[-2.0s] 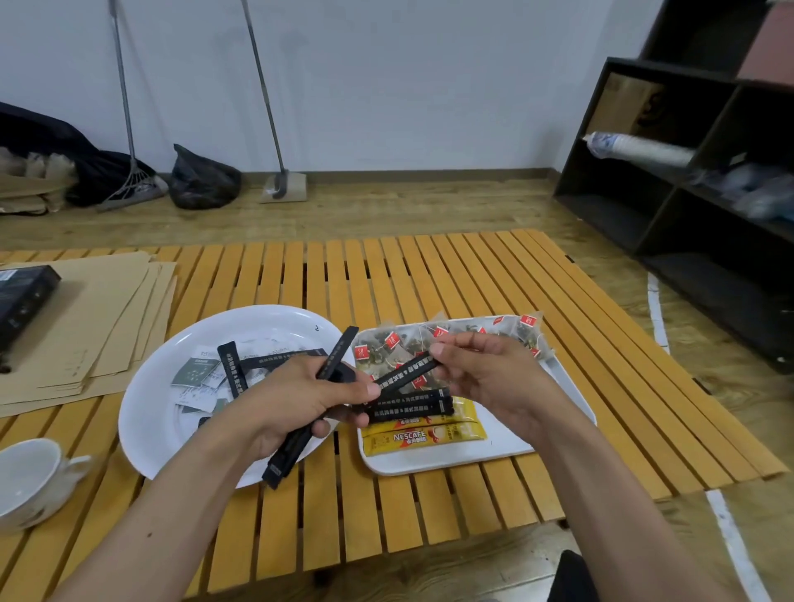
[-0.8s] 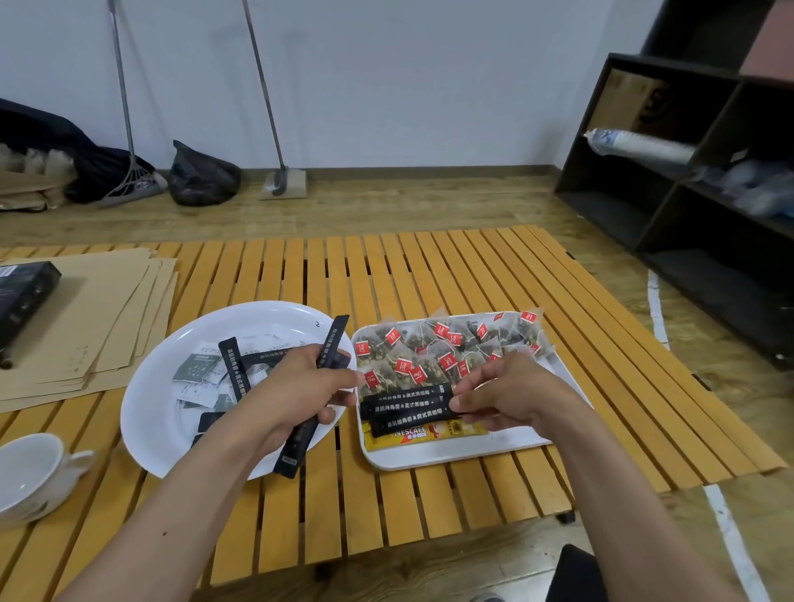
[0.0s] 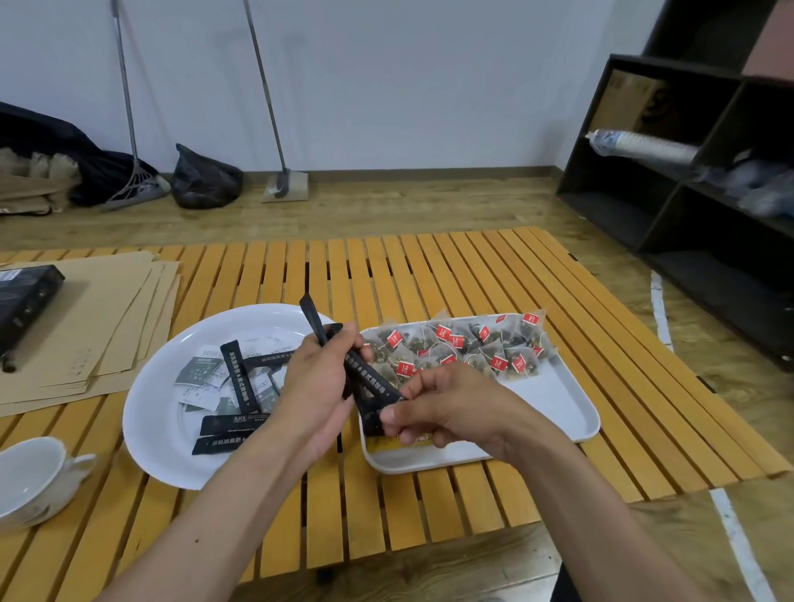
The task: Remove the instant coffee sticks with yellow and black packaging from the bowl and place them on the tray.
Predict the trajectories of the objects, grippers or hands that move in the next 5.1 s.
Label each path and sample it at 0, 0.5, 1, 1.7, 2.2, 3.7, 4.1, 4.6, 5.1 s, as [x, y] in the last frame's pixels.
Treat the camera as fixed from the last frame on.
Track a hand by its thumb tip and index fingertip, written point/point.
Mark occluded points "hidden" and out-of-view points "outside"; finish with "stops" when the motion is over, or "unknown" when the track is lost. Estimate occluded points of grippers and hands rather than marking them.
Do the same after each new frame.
black coffee stick: [368, 375] [410, 376] [406, 391] [407, 392] hidden hidden hidden hidden hidden
black coffee stick: hidden [349, 374] [351, 378] [401, 373] [395, 426] [404, 405] stops
black coffee stick: hidden [320, 406] [312, 406] [313, 401] [334, 401] [378, 361] [415, 415] [415, 427] [414, 428]
left hand: [353, 327]/[360, 335] [377, 361]/[368, 374] [358, 377]/[366, 368] [371, 383]/[367, 363] [399, 385]/[397, 372] [351, 337]/[361, 344] [374, 424]/[367, 420] [379, 429]/[362, 417] [379, 431]/[359, 415]
right hand: [381, 418]/[397, 406] [453, 372]/[453, 382] [453, 382]/[460, 397] [437, 375]/[439, 370] [414, 368]/[412, 360] [420, 391]/[417, 386] [464, 407]/[466, 402] [463, 422]/[469, 414] [461, 425]/[472, 415]

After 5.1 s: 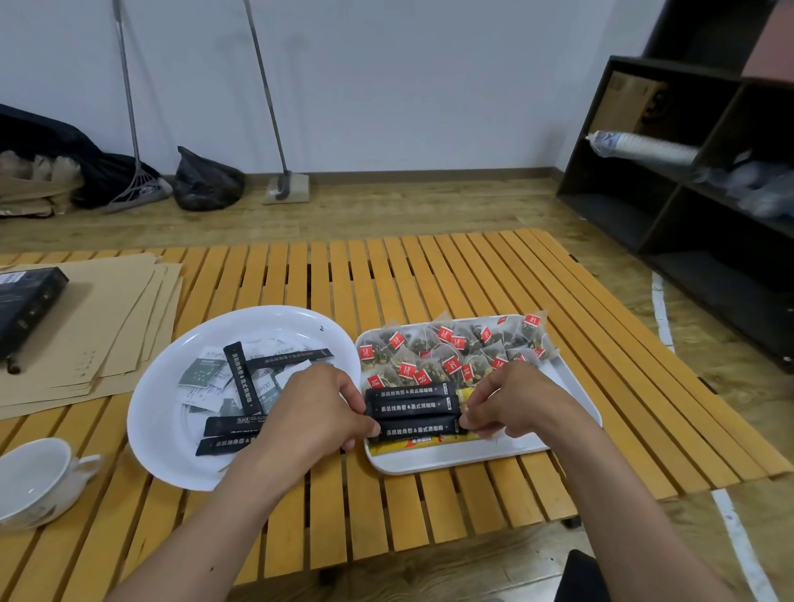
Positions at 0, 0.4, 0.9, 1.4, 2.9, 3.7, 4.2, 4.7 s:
black coffee stick: [417, 429] [419, 447] stops
black coffee stick: [288, 359] [289, 355] [298, 351] [409, 380] [411, 425] stops
black coffee stick: [243, 379] [243, 379] [243, 379] [243, 379] [375, 352] [410, 399] [405, 403] [405, 403]
black coffee stick: [237, 425] [237, 425] [237, 425] [237, 425] hidden hidden hidden [257, 438]
black coffee stick: [230, 444] [230, 444] [230, 444] [230, 444] [230, 444] [230, 444] [230, 444] [253, 448]
left hand: [382, 432]/[362, 416] [297, 352]/[291, 344] [285, 356]/[290, 351] [370, 383]/[378, 374] [350, 351]/[356, 351] [390, 404]/[385, 379] [287, 405]/[283, 388] [225, 473]/[243, 439]
right hand: [463, 426]/[474, 416] [438, 372]/[449, 378] [429, 365]/[438, 370] [455, 380]/[452, 374] [414, 355]/[413, 354] [450, 398]/[461, 394] [433, 368]/[442, 370] [414, 375]/[421, 376]

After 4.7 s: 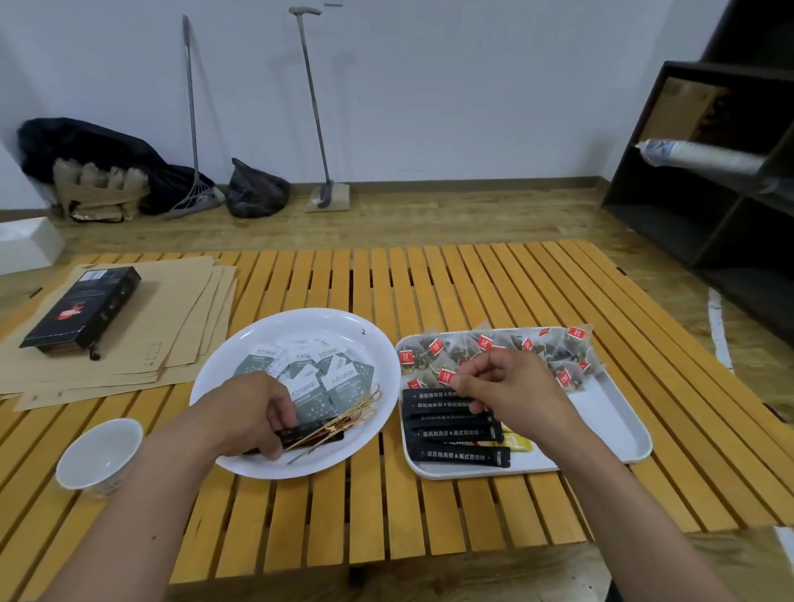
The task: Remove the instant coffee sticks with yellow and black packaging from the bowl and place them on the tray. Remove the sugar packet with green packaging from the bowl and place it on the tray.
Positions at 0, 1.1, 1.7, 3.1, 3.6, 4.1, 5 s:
black coffee stick: [304, 432] [414, 380] [423, 379] [450, 387] [450, 396] hidden hidden
black coffee stick: [301, 441] [374, 394] hidden [415, 365] [448, 380] [449, 393] [455, 394]
left hand: [273, 463]/[290, 432] [390, 394]/[400, 380] [397, 398]/[405, 386] [387, 371]/[390, 361] [406, 386]/[409, 371] [404, 390]/[405, 387] [321, 412]/[290, 347]
right hand: [455, 381]/[462, 383] [445, 391]/[443, 360] [461, 390]/[460, 368] [493, 370]/[503, 389] [486, 380]/[486, 376] [489, 392]/[499, 392] [346, 381]/[348, 333]

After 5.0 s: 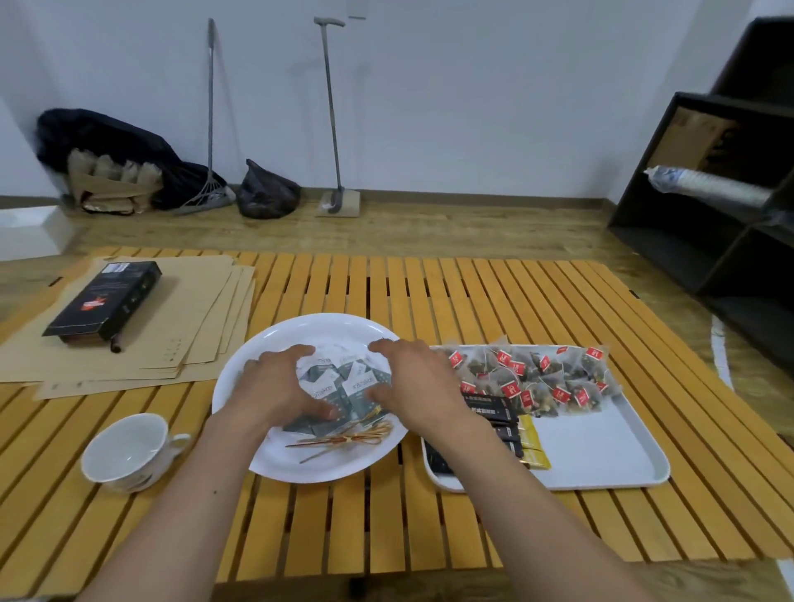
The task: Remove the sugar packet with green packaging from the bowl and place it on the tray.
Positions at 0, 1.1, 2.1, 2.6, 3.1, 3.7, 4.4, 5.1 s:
green and white sugar packet: hidden hidden [561, 361] [564, 433] [551, 435] [564, 437] stops
green and white sugar packet: hidden hidden [502, 360] [506, 372] [512, 379] [525, 393] [562, 433] [571, 439]
green and white sugar packet: hidden hidden hidden hidden [506, 342] [521, 354] [504, 366] [519, 377]
green and white sugar packet: hidden [304, 331] [450, 348] [451, 362] [461, 368] [473, 376] [460, 371] [476, 381]
left hand: [343, 418]/[312, 351] [327, 341]/[325, 329] [489, 350]/[475, 335] [488, 362]/[474, 346] [499, 368]/[482, 352] [513, 382]/[492, 357] [500, 371]/[485, 362] [518, 381]/[498, 364]
right hand: [370, 388]/[372, 341] [336, 350]/[362, 332] [548, 359]/[573, 361] [565, 431]/[572, 421] [550, 437]/[569, 422] [531, 387]/[536, 386] [569, 437]/[577, 437] [541, 387]/[540, 396]

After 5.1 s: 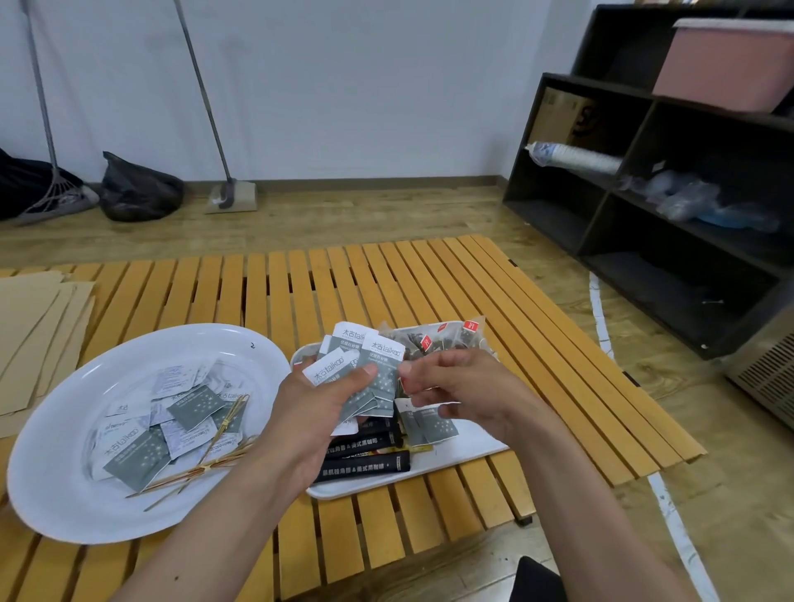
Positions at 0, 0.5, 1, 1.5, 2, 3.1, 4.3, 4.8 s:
green and white sugar packet: [382, 366] [443, 413] stops
green and white sugar packet: hidden [374, 381] [380, 385] [396, 386] [453, 401] [449, 414] stops
green and white sugar packet: [350, 340] [346, 341] [354, 344] [366, 351] [352, 346] [393, 365] [459, 411] [460, 416]
green and white sugar packet: hidden hidden hidden hidden hidden hidden [400, 388] [417, 381]
green and white sugar packet: [339, 377] [330, 376] [338, 379] [346, 386] [337, 379] [368, 394] [360, 396] [359, 393]
left hand: [379, 371]/[363, 355] [372, 365]/[356, 352] [376, 371]/[361, 356] [383, 387]/[375, 364] [373, 375]/[361, 354] [395, 383]/[395, 355] [382, 390]/[381, 375] [381, 380]/[382, 367]
right hand: [401, 373]/[407, 381] [463, 414]/[466, 416] [435, 421]/[454, 414] [410, 384]/[413, 383] [462, 401]/[470, 396] [405, 366]/[412, 377] [454, 415]/[463, 408] [419, 374]/[426, 378]

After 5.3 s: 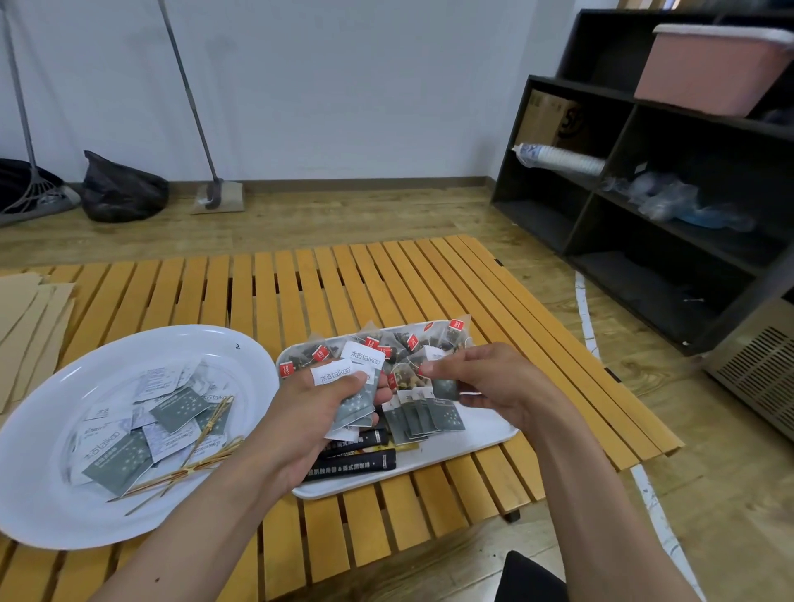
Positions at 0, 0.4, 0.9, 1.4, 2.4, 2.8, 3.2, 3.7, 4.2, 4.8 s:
green and white sugar packet: [442, 374] [452, 409] stops
green and white sugar packet: [362, 365] [365, 369] [371, 371] [383, 370] [457, 407] [459, 411] hidden hidden hidden hidden
green and white sugar packet: [342, 389] [346, 392] [351, 395] [352, 394] [369, 385] [381, 384] [467, 388] [466, 404] [462, 404] [458, 405]
green and white sugar packet: hidden hidden hidden hidden hidden [368, 422] [367, 400] [371, 394] [380, 394] [472, 400]
left hand: [361, 380]/[373, 371] [363, 381]/[371, 372] [369, 385]/[370, 371] [374, 386]/[377, 368] [381, 409]/[375, 375] [392, 407]/[388, 375] [365, 407]/[379, 371] [373, 401]/[370, 369] [384, 403]/[378, 377] [356, 384]/[365, 364]
right hand: [421, 374]/[433, 377] [447, 406]/[454, 398] [448, 404]/[449, 396] [397, 378]/[401, 380] [454, 409]/[454, 399] [416, 371]/[422, 372] [476, 378]/[481, 374] [458, 406]/[472, 394] [394, 396]/[401, 391] [470, 391]/[482, 387]

